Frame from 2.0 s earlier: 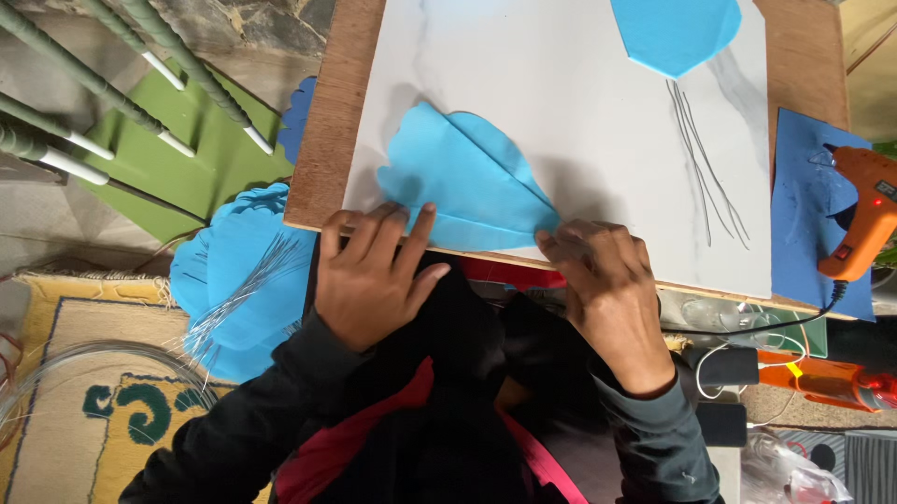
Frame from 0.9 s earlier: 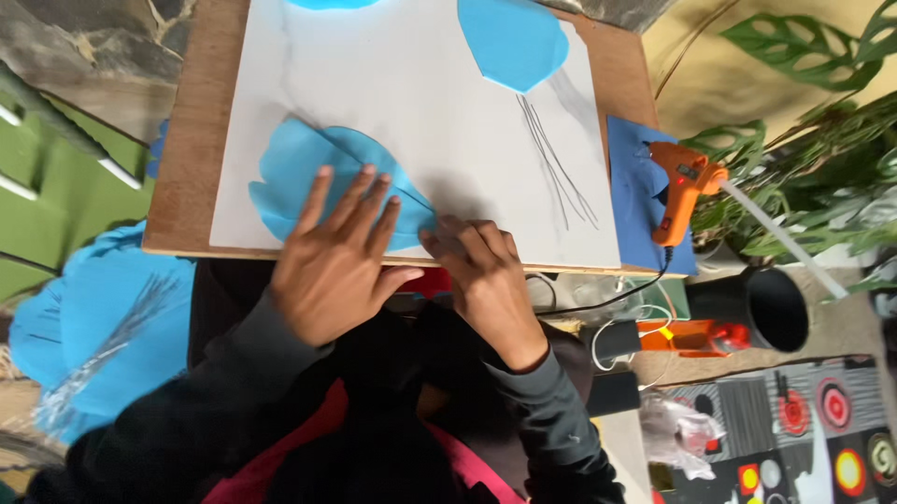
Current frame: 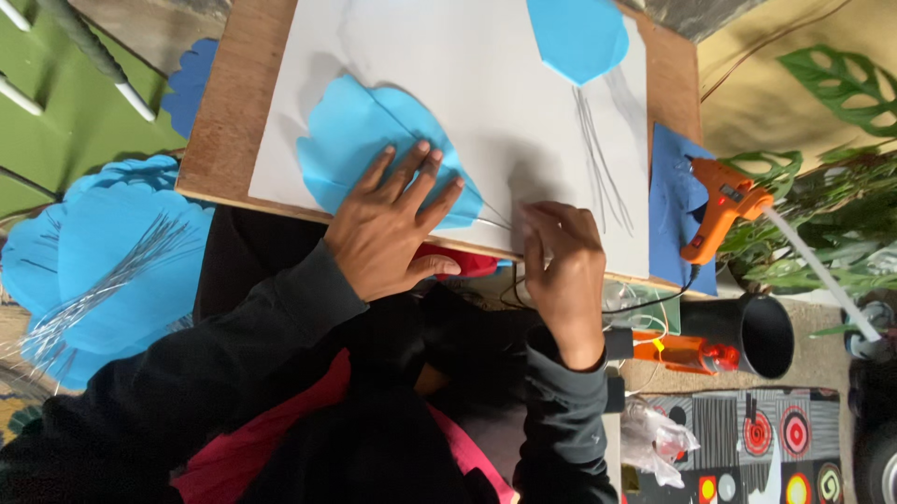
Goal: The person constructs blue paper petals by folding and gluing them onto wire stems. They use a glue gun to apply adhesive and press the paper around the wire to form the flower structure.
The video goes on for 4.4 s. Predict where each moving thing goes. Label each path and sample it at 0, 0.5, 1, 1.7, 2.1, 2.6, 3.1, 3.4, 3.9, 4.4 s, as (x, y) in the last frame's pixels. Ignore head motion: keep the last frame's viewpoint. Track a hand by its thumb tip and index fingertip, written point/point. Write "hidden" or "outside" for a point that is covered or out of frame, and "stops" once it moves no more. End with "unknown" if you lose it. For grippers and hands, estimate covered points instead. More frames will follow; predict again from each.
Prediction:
left hand: (464, 273)/(463, 181) (462, 276)/(461, 179) (461, 282)/(467, 186) (460, 280)/(467, 182) (460, 280)/(469, 188) (461, 284)/(470, 190) (460, 285)/(467, 191) (461, 287)/(469, 190) (463, 284)/(467, 192) (463, 304)/(480, 195)
right hand: (533, 230)/(520, 209) (507, 231)/(516, 221) (512, 231)/(516, 222) (512, 234)/(517, 230) (530, 219)/(528, 217) (507, 231)/(516, 225) (516, 232)/(522, 228) (517, 226)/(513, 224) (528, 245)/(504, 230) (518, 243)/(506, 220)

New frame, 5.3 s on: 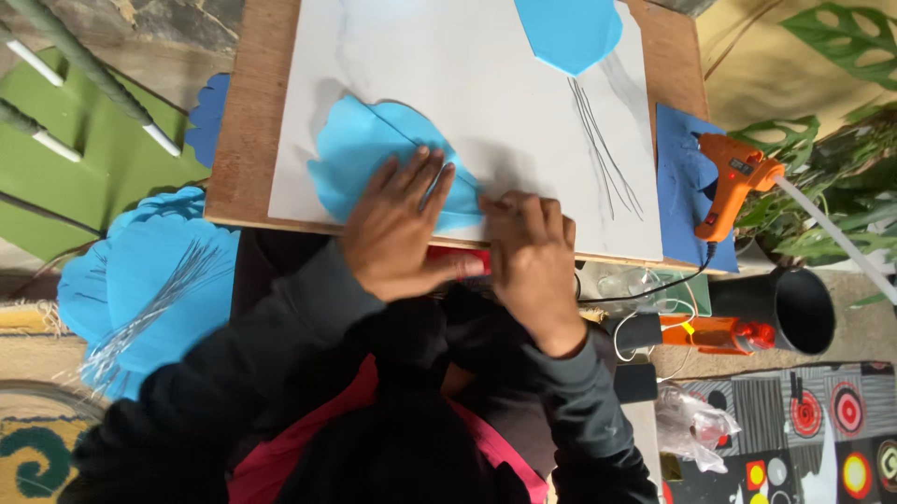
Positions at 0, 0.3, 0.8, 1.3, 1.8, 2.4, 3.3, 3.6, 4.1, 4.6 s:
left hand: (482, 277)/(455, 172) (444, 224)/(422, 153) (457, 250)/(450, 178) (460, 270)/(450, 184) (462, 267)/(446, 175) (451, 280)/(445, 181) (473, 268)/(475, 195) (494, 270)/(490, 196) (486, 294)/(492, 216) (471, 303)/(494, 222)
right hand: (493, 242)/(488, 220) (498, 246)/(485, 210) (501, 241)/(490, 211) (487, 204)/(476, 184) (475, 190)/(468, 182) (531, 245)/(530, 215) (553, 246)/(545, 225) (529, 240)/(531, 221) (527, 253)/(527, 239) (523, 254)/(526, 246)

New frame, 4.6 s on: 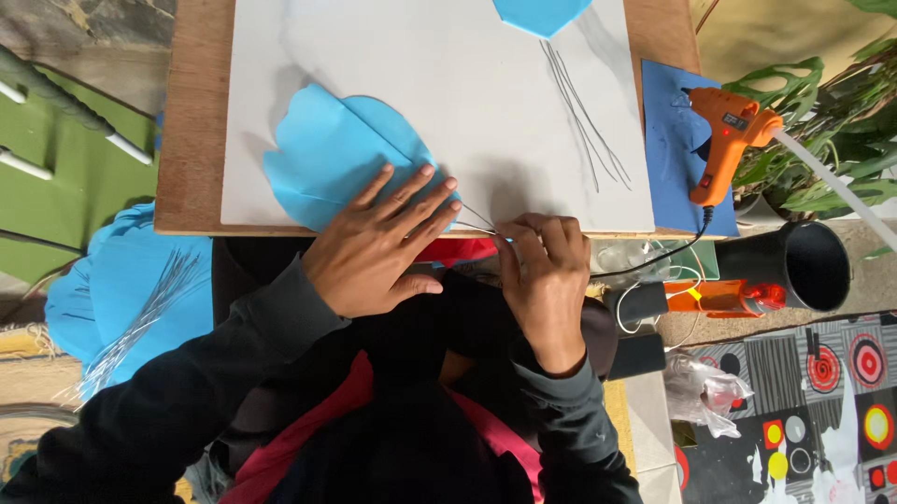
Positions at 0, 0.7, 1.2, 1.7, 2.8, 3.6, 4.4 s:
right hand: (496, 238)/(497, 229) (498, 238)/(480, 236) (488, 232)/(473, 233) (495, 239)/(469, 232) (498, 236)/(514, 240) (502, 230)/(493, 231) (503, 229)/(496, 233)

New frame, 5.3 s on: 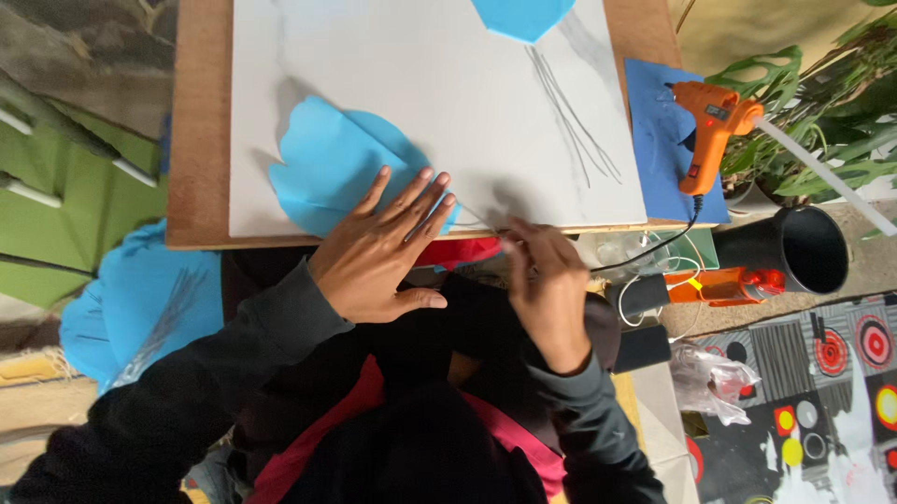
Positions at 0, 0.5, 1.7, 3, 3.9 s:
left hand: (451, 305)/(453, 197) (400, 250)/(404, 162) (432, 255)/(413, 161) (454, 267)/(437, 169) (458, 266)/(421, 155)
right hand: (508, 240)/(509, 220) (480, 229)/(480, 225) (491, 208)/(497, 208) (494, 204)/(498, 202) (495, 200)/(500, 201)

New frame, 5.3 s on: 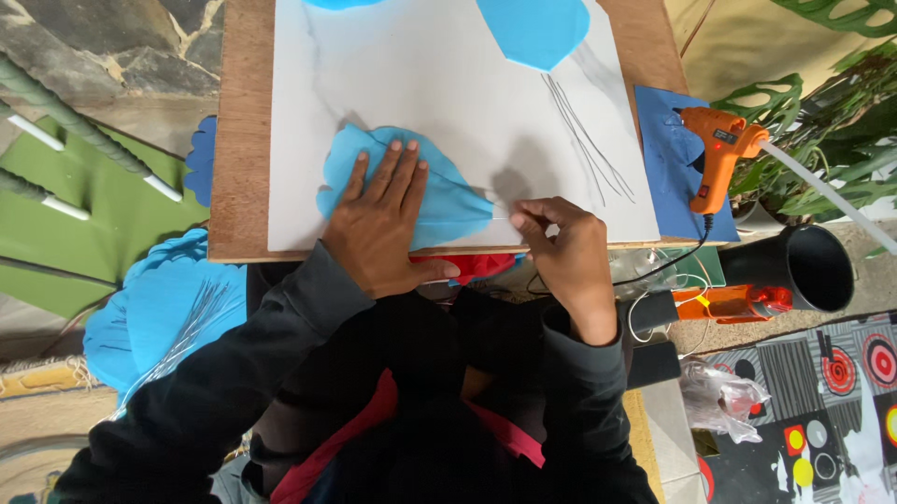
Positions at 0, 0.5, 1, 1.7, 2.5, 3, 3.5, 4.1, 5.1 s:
left hand: (462, 279)/(425, 164) (448, 266)/(403, 153) (447, 273)/(405, 152) (448, 274)/(403, 156) (450, 276)/(406, 157) (445, 274)/(403, 159) (450, 276)/(418, 163) (445, 272)/(404, 157) (439, 276)/(391, 150)
right hand: (516, 214)/(517, 209) (516, 209)/(514, 208) (525, 201)/(535, 181) (524, 198)/(517, 185) (523, 202)/(528, 184) (521, 201)/(530, 179) (520, 200)/(526, 177) (516, 194)/(518, 180) (510, 190)/(518, 173)

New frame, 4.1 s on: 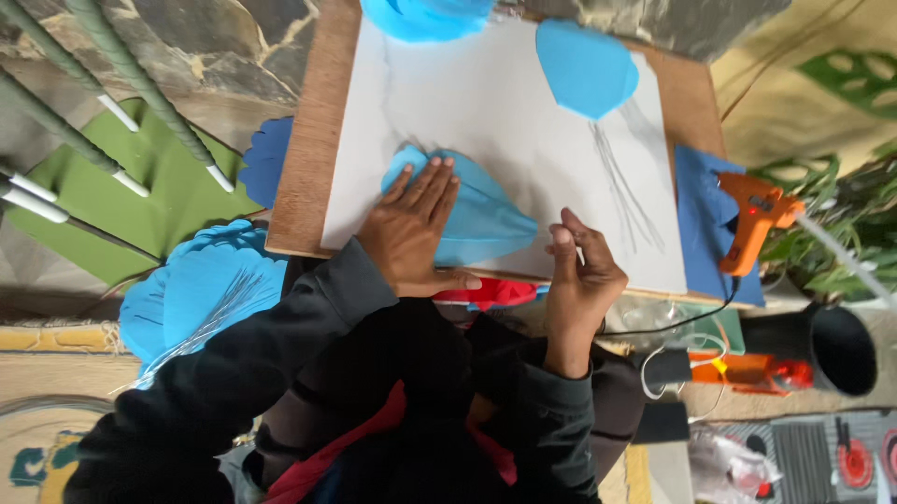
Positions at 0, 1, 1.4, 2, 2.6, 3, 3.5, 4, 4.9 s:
left hand: (479, 291)/(458, 180) (473, 294)/(447, 172) (469, 292)/(444, 174) (471, 285)/(445, 172) (517, 295)/(478, 171) (496, 279)/(468, 179) (496, 285)/(473, 182) (494, 287)/(472, 182) (501, 288)/(485, 194)

